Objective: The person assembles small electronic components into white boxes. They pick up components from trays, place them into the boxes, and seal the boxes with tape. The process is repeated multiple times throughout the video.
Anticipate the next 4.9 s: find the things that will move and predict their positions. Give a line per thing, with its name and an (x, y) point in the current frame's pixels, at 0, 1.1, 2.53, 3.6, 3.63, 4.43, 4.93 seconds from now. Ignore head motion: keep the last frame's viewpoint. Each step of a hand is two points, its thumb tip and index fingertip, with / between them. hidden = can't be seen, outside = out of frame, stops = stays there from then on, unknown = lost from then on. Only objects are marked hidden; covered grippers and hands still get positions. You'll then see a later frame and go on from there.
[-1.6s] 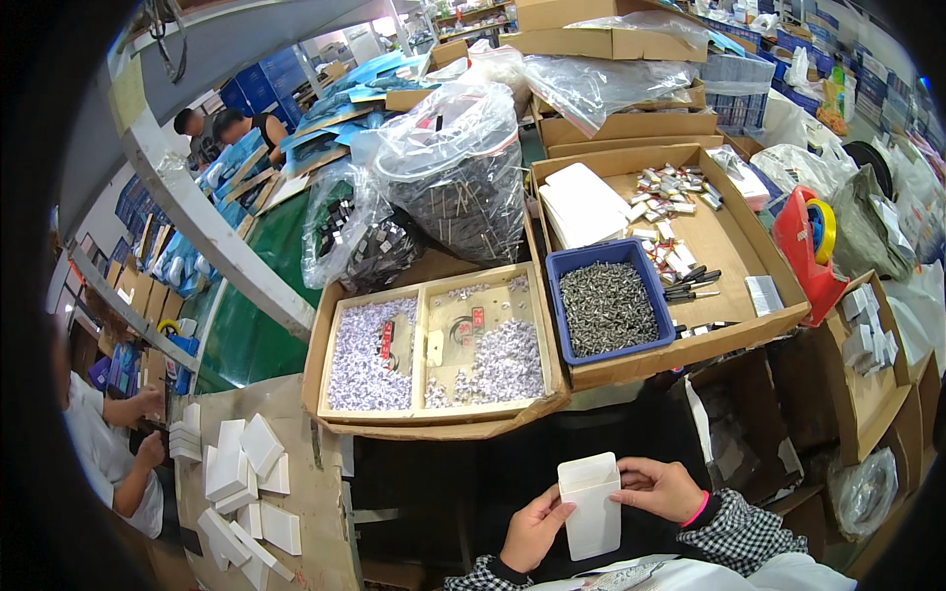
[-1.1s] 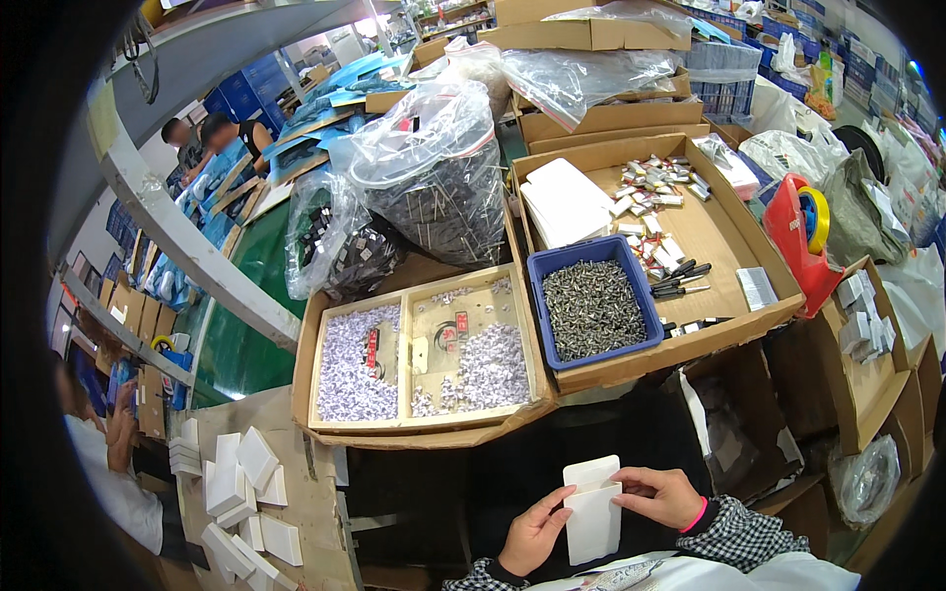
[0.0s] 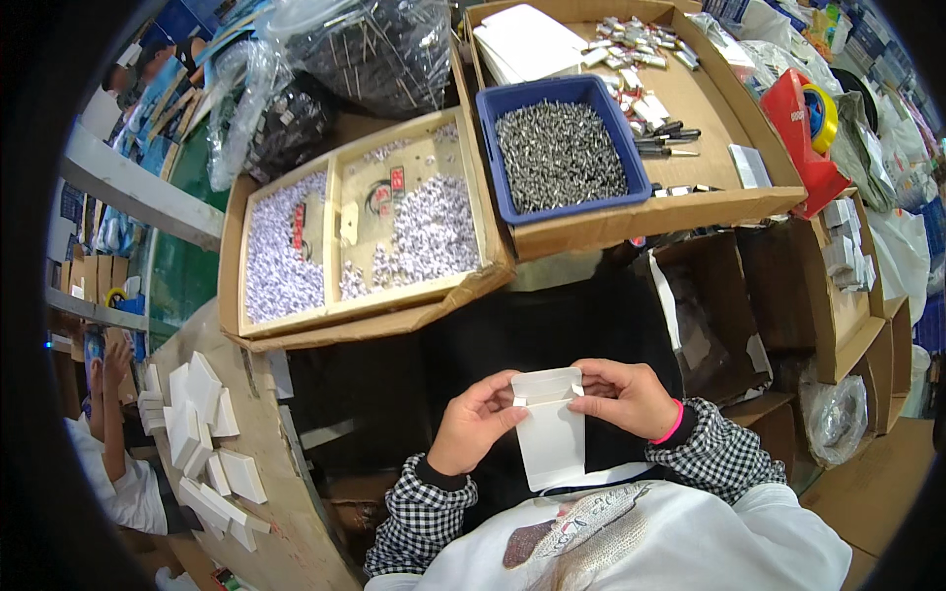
white cardboard box: (551, 431) (555, 400) (557, 437) (550, 431) (549, 431) (548, 434) (540, 416)
piece of clear tape: hidden hidden hidden (826, 163) (827, 161) (825, 198) (767, 221)
left hand: (523, 412)/(521, 377) (588, 423)/(525, 360) (558, 426)/(537, 394) (531, 402)/(523, 386) (531, 403)/(523, 386) (531, 409)/(519, 389) (523, 406)/(502, 377)
right hand: (574, 406)/(564, 374) (563, 387)/(556, 361) (573, 415)/(568, 386) (837, 158)/(829, 156) (837, 159)/(828, 156) (843, 191)/(827, 192) (777, 229)/(767, 232)

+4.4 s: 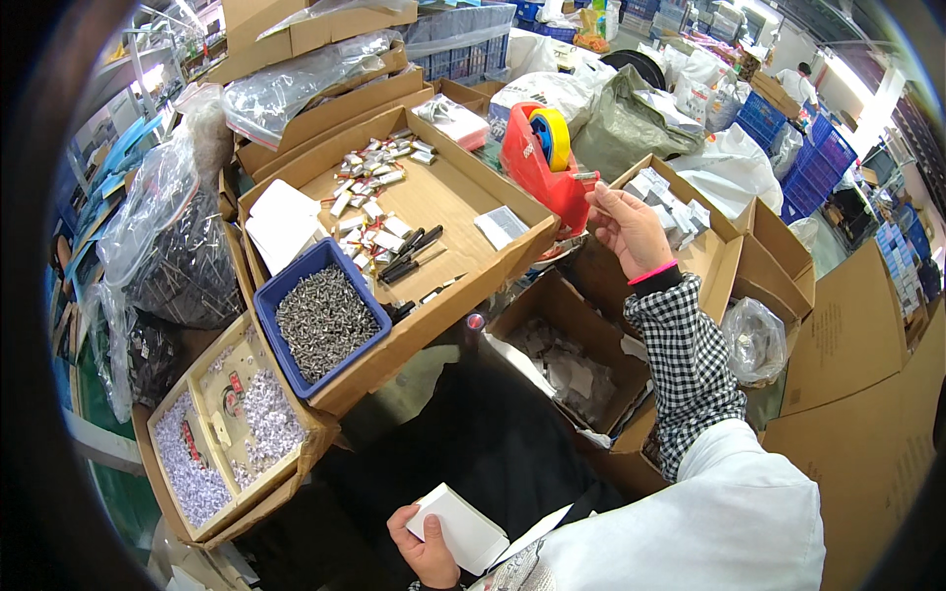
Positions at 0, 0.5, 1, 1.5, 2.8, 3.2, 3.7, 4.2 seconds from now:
white cardboard box: (461, 529) (441, 519) (443, 522) (435, 524) (439, 525) (491, 503) (463, 487) (457, 484)
piece of clear tape: (590, 202) (539, 263) (433, 503) (425, 504) hidden hidden hidden hidden
small white paper leaflet: (501, 226) (501, 226) (501, 226) (501, 226) (501, 226) (501, 226) (503, 233) (466, 193)
left hand: (434, 517)/(414, 505) (423, 517)/(393, 503) (440, 516)/(409, 505) (439, 521)/(403, 508) (430, 520)/(392, 500) (497, 527)/(464, 474) (464, 520)/(448, 467) (455, 513)/(444, 466)
right hand: (604, 184)/(591, 195) (551, 263)/(544, 271) (433, 493)/(420, 467) (429, 502)/(424, 473) (443, 521)/(429, 500) (473, 473)/(470, 462) (506, 226)/(495, 220) (464, 184)/(452, 160)

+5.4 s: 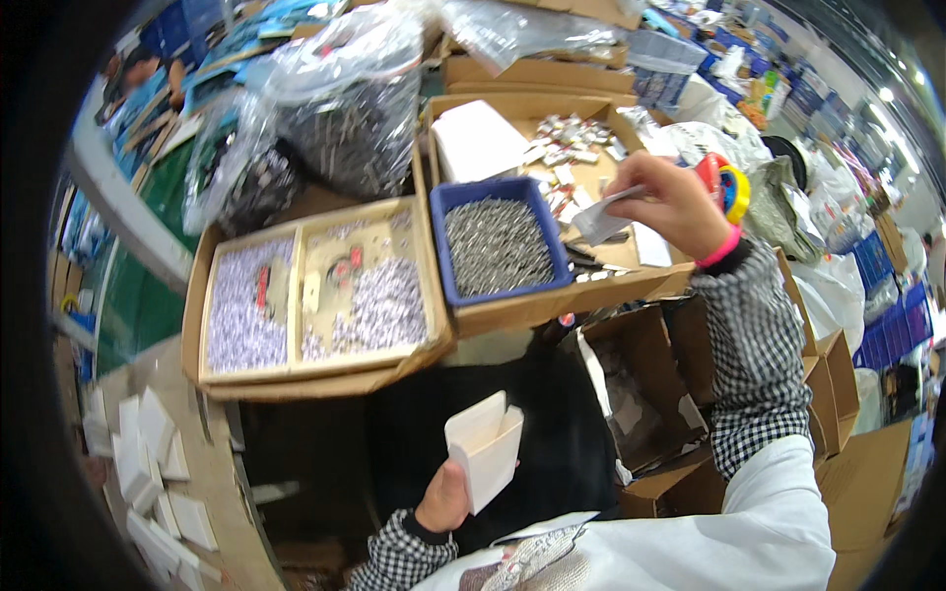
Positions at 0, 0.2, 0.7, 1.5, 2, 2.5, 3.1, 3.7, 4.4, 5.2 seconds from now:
white cardboard box: (486, 452) (505, 455) (499, 463) (488, 463) (483, 458) (477, 453) (465, 455) (493, 474) (479, 486) (480, 460)
small white paper leaflet: (606, 217) (545, 363) (499, 442) hidden hidden hidden hidden hidden hidden hidden
small black screwdriver: hidden hidden hidden hidden hidden (584, 248) (595, 233) (523, 449) (494, 463) (471, 474)
left hand: (445, 460)/(497, 431) (457, 459)/(517, 439) (453, 473)/(509, 440) (450, 468)/(505, 436) unknown
right hand: (616, 218)/(617, 193) (562, 348)/(554, 318) (536, 420)/(508, 396) (580, 277)/(575, 247) (597, 277)/(598, 266) (608, 264)/(601, 249) (614, 247)/(617, 240) (599, 434)/(567, 423) (494, 500)/(473, 478) (500, 322)/(489, 311)

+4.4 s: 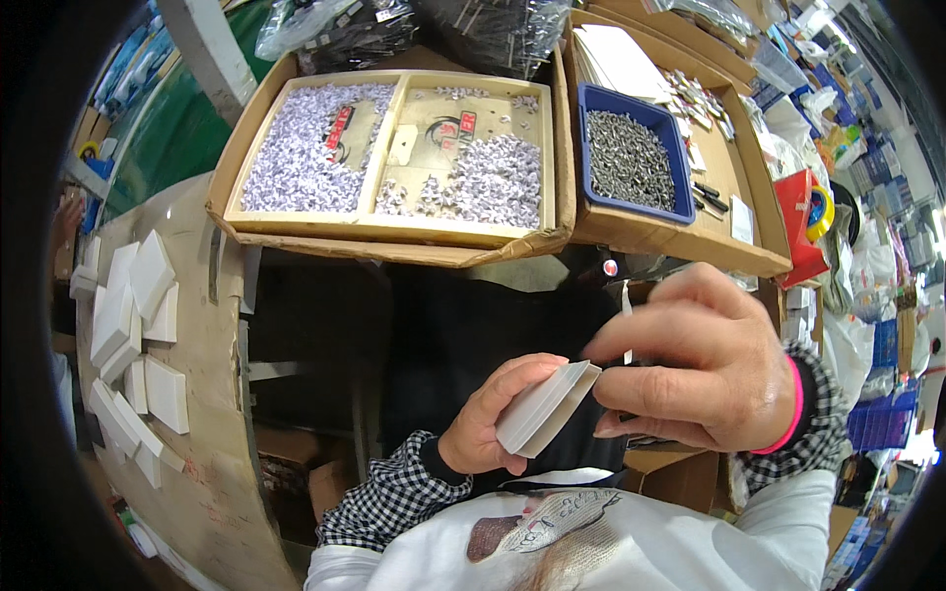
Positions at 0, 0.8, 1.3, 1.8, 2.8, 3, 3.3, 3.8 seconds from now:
white cardboard box: (545, 409) (544, 381) (505, 361) (479, 347) (453, 338) (444, 336) (432, 331) (449, 345)
small black screwdriver: (575, 387) (530, 395) (497, 371) (472, 358) (446, 349) (443, 344) (428, 343) hidden
pinch of small white components: hidden hidden hidden (461, 177) (364, 119) (345, 135) (339, 138) (435, 314)
left hand: (517, 477)/(551, 362) (514, 437)/(544, 345) (475, 413)/(509, 332) (449, 401)/(484, 319) (423, 389)/(458, 314) (415, 385)/(451, 312) (399, 382)/(438, 308) (414, 384)/(466, 304)
right hand: (606, 427)/(606, 394) (638, 233)/(632, 218) (477, 156)/(472, 150) (483, 166)/(470, 163) (372, 118)/(370, 109) (350, 130)/(352, 122) (342, 136)/(349, 126) (462, 319)/(442, 299)

